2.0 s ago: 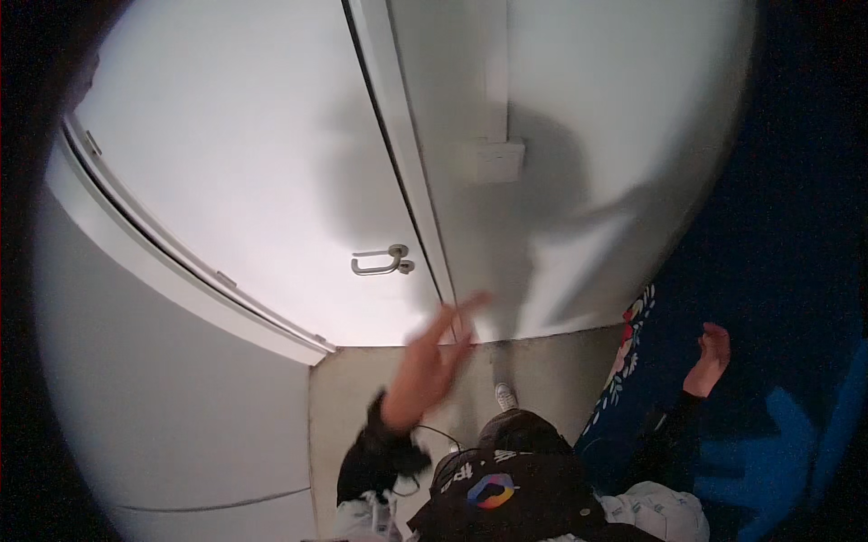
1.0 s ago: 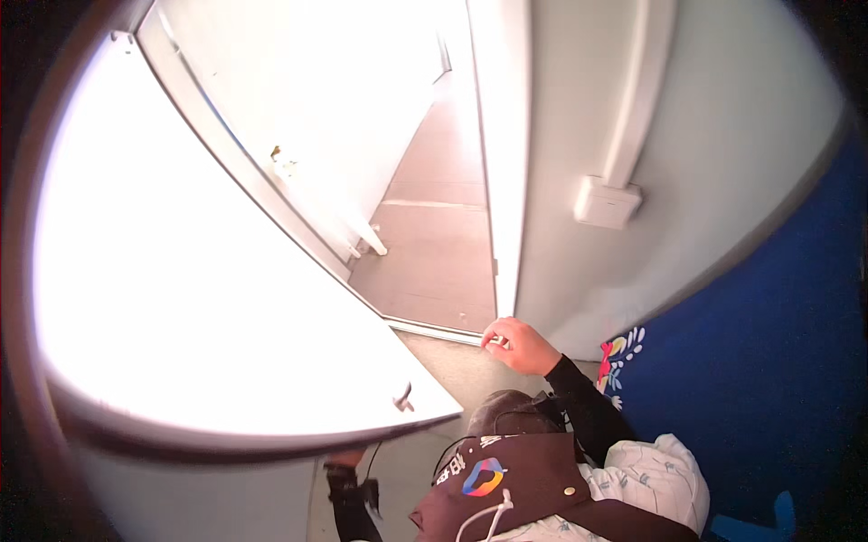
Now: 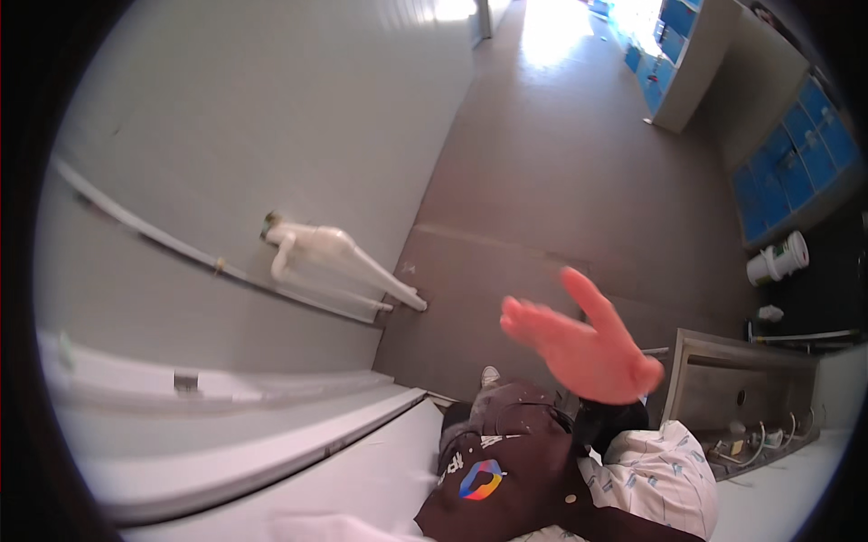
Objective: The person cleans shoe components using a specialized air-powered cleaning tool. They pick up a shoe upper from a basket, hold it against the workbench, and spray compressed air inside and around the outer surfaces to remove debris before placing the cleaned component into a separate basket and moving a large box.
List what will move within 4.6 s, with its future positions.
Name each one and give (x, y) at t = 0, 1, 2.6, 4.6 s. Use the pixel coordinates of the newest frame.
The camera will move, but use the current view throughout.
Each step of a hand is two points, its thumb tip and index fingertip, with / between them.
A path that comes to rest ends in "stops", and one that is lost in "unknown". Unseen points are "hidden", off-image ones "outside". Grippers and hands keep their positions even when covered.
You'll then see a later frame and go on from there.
left hand: (413, 435)/(409, 432) (443, 109)/(439, 118) outside outside
right hand: (653, 367)/(564, 272) (471, 25)/(468, 8) outside outside

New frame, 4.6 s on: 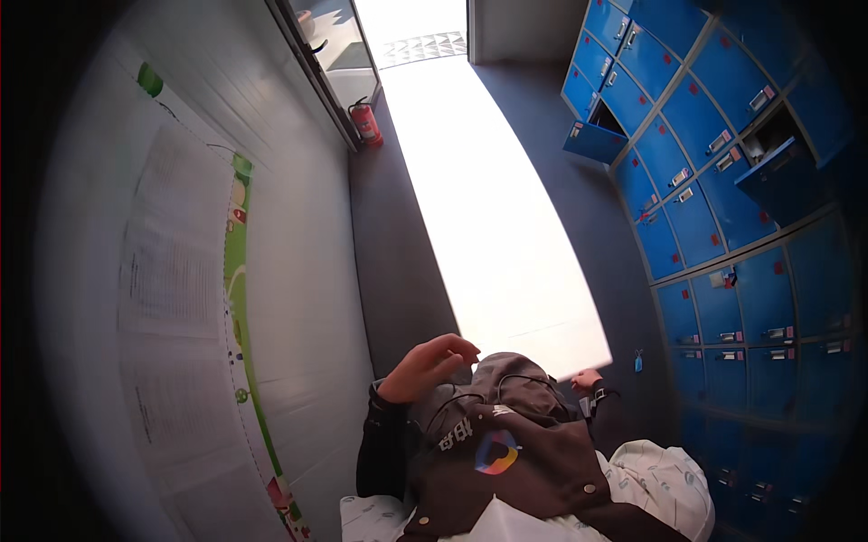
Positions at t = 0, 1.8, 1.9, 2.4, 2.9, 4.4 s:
left hand: (460, 349)/(473, 348) (378, 37)/(378, 39) (387, 24)/(388, 26) (377, 18)/(377, 20) (332, 28)/(333, 31) (213, 86)/(215, 87)
right hand: (572, 376)/(572, 377) (491, 30)/(492, 33) (488, 27)/(490, 30) (446, 1)/(445, 1) outside (248, 55)/(248, 56)

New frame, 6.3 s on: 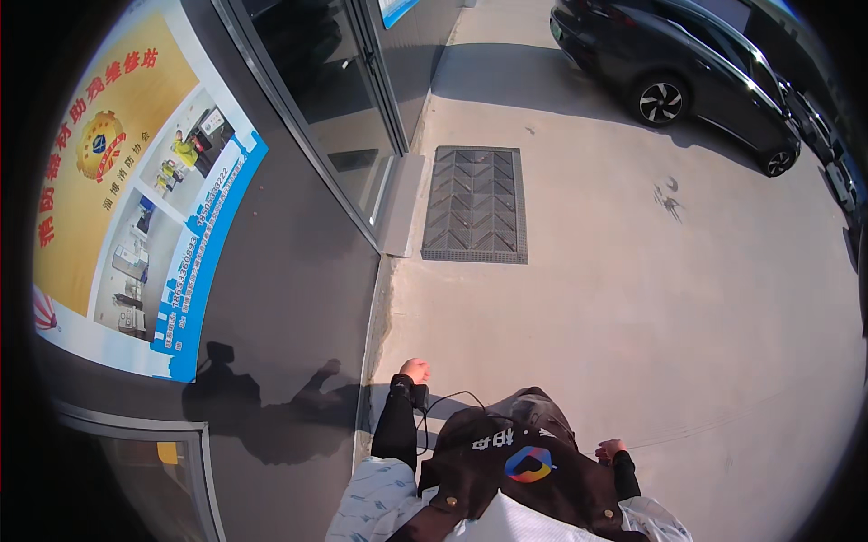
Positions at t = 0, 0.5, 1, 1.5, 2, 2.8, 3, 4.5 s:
gray-framed glass door: (325, 95) (325, 95) (293, 66) (282, 80) (239, 120) (220, 94) (220, 94) hidden
left hand: (422, 371)/(422, 374) (422, 169)/(412, 175) (381, 65)/(371, 65) (369, 77)/(367, 79) (322, 96)/(319, 97) (294, 40)/(269, 48) (295, 39)/(271, 43) (289, 26)/(277, 26)
right hand: (596, 443)/(590, 444) (578, 247)/(575, 249) (526, 142)/(524, 145) (456, 93)/(458, 96) (386, 96)/(385, 99) (344, 85)/(346, 87) (341, 76)/(342, 77) (325, 50)/(325, 51)

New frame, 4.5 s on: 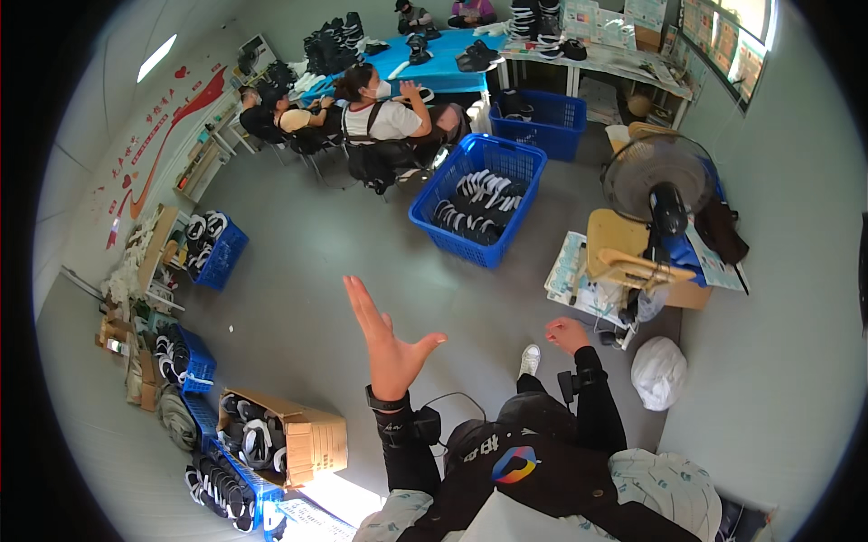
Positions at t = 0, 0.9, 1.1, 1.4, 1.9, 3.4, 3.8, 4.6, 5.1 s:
left hand: (453, 334)/(355, 275) (453, 129)/(406, 103) (440, 116)/(403, 94) (428, 105)/(395, 90) (418, 99)/(386, 95) (511, 28)/(494, 17) (520, 104)/(511, 107) (531, 143)/(531, 151) (556, 13)/(550, 16)
right hand: (550, 326)/(548, 325) (543, 205)/(539, 206) (542, 183)/(538, 185) (536, 161)/(532, 164) (526, 131)/(523, 134) (555, 103)/(555, 106) (617, 137)/(618, 139) (655, 167)/(656, 170) (663, 181)/(665, 184)

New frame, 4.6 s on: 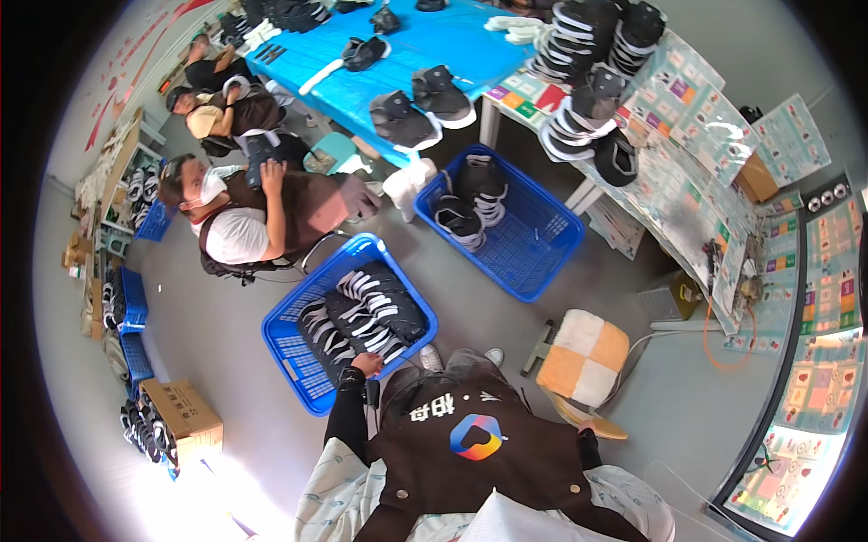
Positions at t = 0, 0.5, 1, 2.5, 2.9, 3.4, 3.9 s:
left hand: (384, 354)/(383, 359) (461, 267)/(460, 230) (410, 330)/(412, 330) (461, 285)/(462, 286) (488, 309)/(489, 311) (536, 252)/(535, 258) (599, 193)/(590, 193)
right hand: (574, 417)/(574, 418) (576, 426)/(578, 427) (591, 422)/(583, 423) (638, 204)/(641, 199) (608, 168)/(610, 165) (609, 173)/(610, 173) (616, 168)/(620, 164)

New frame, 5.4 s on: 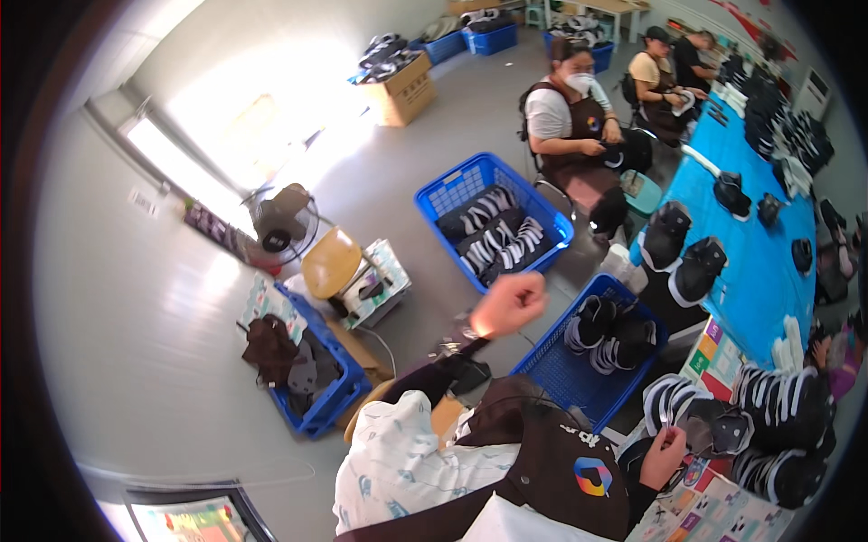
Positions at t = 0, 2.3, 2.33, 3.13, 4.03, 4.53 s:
black shoe upper with gray lining: (640, 459) (651, 465) (651, 467) (671, 450) (664, 367) (659, 386)
left hand: (546, 306)/(531, 305) (567, 365)/(553, 359) (567, 366)/(554, 359) (624, 399)/(659, 367) (643, 337)/(662, 316) (642, 349)/(653, 343)
right hand: (665, 428)/(670, 429) (647, 468)/(654, 474) (649, 469)/(655, 475) (679, 468)/(683, 465) (684, 378)/(706, 362) (683, 403)/(692, 392)

